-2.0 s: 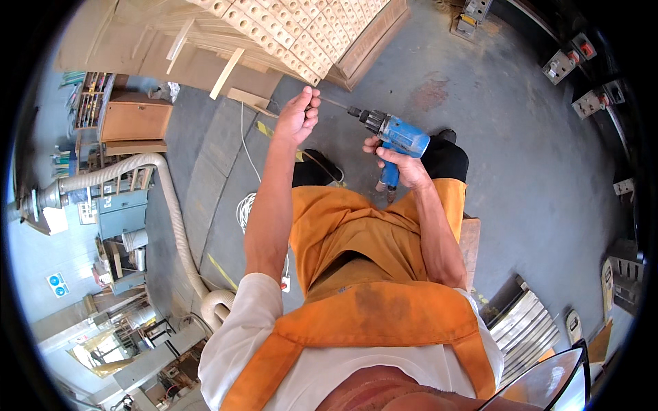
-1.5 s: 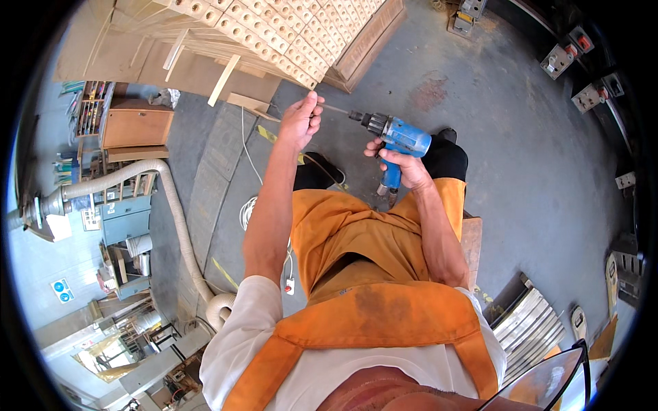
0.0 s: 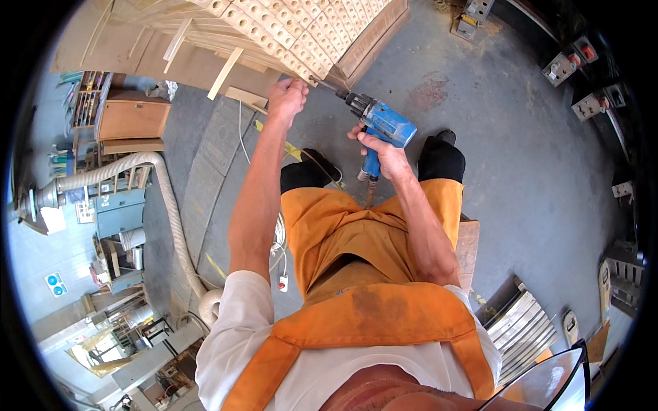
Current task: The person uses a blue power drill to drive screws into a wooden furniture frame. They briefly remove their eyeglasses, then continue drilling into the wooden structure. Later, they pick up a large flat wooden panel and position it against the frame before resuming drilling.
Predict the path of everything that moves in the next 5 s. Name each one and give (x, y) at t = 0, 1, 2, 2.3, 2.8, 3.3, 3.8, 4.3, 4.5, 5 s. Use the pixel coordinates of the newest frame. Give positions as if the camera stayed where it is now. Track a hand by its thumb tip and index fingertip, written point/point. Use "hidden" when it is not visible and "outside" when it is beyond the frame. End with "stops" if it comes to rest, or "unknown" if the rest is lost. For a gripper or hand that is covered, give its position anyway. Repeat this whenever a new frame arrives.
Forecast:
blue power drill: (387, 124) (388, 125) (401, 143) (401, 143) (385, 136) (385, 122) (381, 113) stops
handful of small dark screws: hidden hidden (312, 131) (313, 127) (296, 123) (302, 94) (297, 97) (289, 99) stops
left hand: (301, 81)/(307, 86) (300, 80)/(306, 84) (310, 111)/(319, 112) (312, 111)/(317, 107) (299, 104)/(308, 108) (302, 74)/(311, 73) (299, 79)/(307, 80) (288, 81)/(297, 78) stops
right hand: (361, 134)/(361, 129) (366, 134)/(364, 123) (379, 154)/(378, 140) (378, 156)/(375, 142) (367, 153)/(363, 143) (359, 131)/(356, 120) (356, 124)/(355, 115) stops

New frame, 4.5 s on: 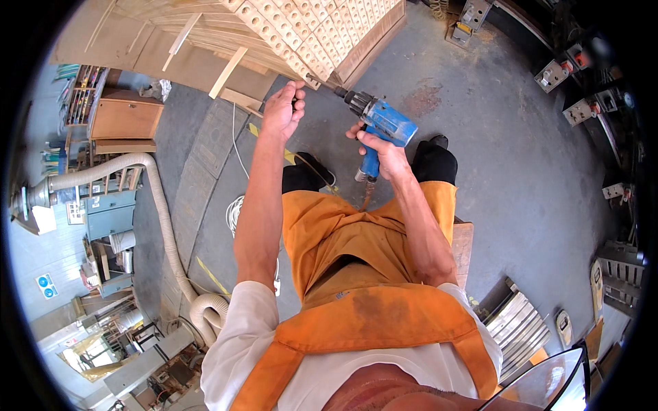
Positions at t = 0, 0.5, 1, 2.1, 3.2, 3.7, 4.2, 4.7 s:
blue power drill: (388, 124) (390, 125) (394, 130) (391, 122) (407, 134) (347, 158) (307, 159) (316, 162)
left hand: (295, 86)/(303, 84) (292, 85)/(301, 84) (300, 80)/(308, 90) (292, 75)/(295, 79) (294, 72)/(292, 70) (288, 160)/(297, 168) (295, 196)/(303, 201) (306, 202)/(314, 203)
right hand: (362, 133)/(361, 126) (365, 134)/(362, 123) (369, 144)/(365, 132) (363, 134)/(361, 127) (381, 142)/(380, 129) (339, 177)/(338, 166) (321, 160)/(320, 154) (332, 164)/(326, 152)

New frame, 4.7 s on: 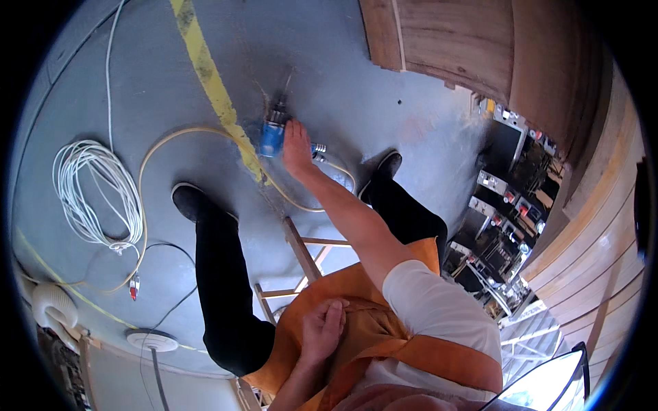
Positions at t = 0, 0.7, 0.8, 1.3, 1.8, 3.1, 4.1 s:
blue power drill: (273, 136) (286, 142) stops
left hand: (337, 304)/(349, 307) outside unknown
right hand: (288, 144)/(290, 121) (188, 389)/(158, 333) unknown

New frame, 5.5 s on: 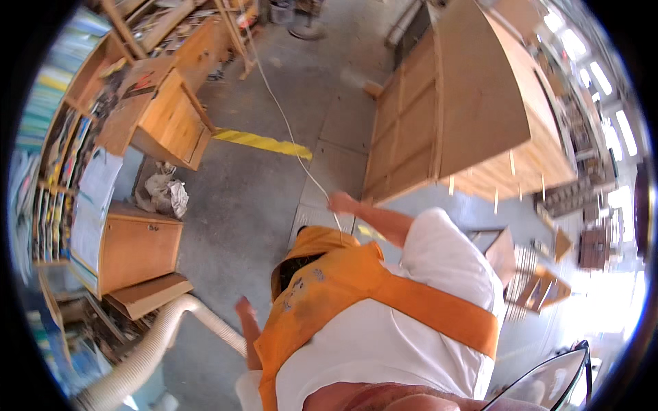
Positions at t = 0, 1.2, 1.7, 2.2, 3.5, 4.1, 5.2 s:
left hand: (249, 300)/(245, 299) (320, 339)/(325, 339) (297, 376)/(299, 371) (335, 338)/(337, 330) (377, 338)/(374, 332) (408, 346)/(404, 340) (483, 370)/(481, 367)
right hand: (330, 209)/(336, 208) (277, 185)/(277, 181) (249, 280)/(250, 277) (214, 326)/(214, 323) (307, 392)/(304, 389) outside (446, 399)/(443, 399)

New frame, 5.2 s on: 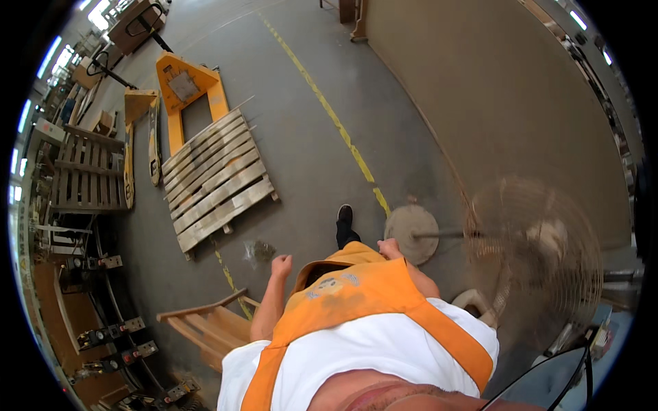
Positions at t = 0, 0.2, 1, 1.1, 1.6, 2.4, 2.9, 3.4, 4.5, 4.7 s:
wooden table with upright back panels: (341, 8) (341, 8) (341, 8) (341, 8) (341, 8) (341, 8) (341, 8) outside outside outside
left hand: (289, 258)/(287, 261) (261, 251)/(264, 258) (235, 62)/(236, 67) (244, 55)/(245, 59) (249, 50)/(247, 54) (267, 1)/(266, 4) outside outside outside outside
right hand: (375, 239)/(378, 244) (356, 183)/(361, 188) (334, 85)/(339, 94) (332, 74)/(337, 83) (319, 2)/(322, 7) outside outside outside outside outside

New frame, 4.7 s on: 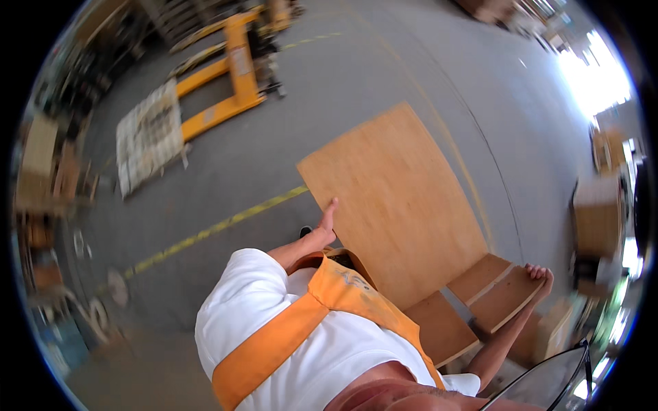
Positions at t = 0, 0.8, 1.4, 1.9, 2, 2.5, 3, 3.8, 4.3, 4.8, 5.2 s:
wooden table with upright back panels: (399, 214) (268, 207) (247, 290) (294, 257) (289, 255) (276, 243) (249, 268) (213, 289) (173, 359) (160, 382) (130, 380)
left hand: (332, 199)/(342, 202) (254, 326)/(253, 305) (331, 400)/(314, 385) (403, 331)/(383, 321) (384, 332)/(365, 319) (350, 323)/(334, 313) (275, 363)/(271, 348) (219, 399)/(218, 385) outside outside outside
right hand: (546, 269)/(540, 281) (408, 71)/(419, 89) (452, 100)/(457, 117) (450, 70)/(456, 79) (422, 47)/(430, 57) (318, 45)/(333, 53) (239, 114)/(253, 126) (116, 314)/(130, 325) (94, 393)/(102, 395) (87, 398)/(91, 400) unknown

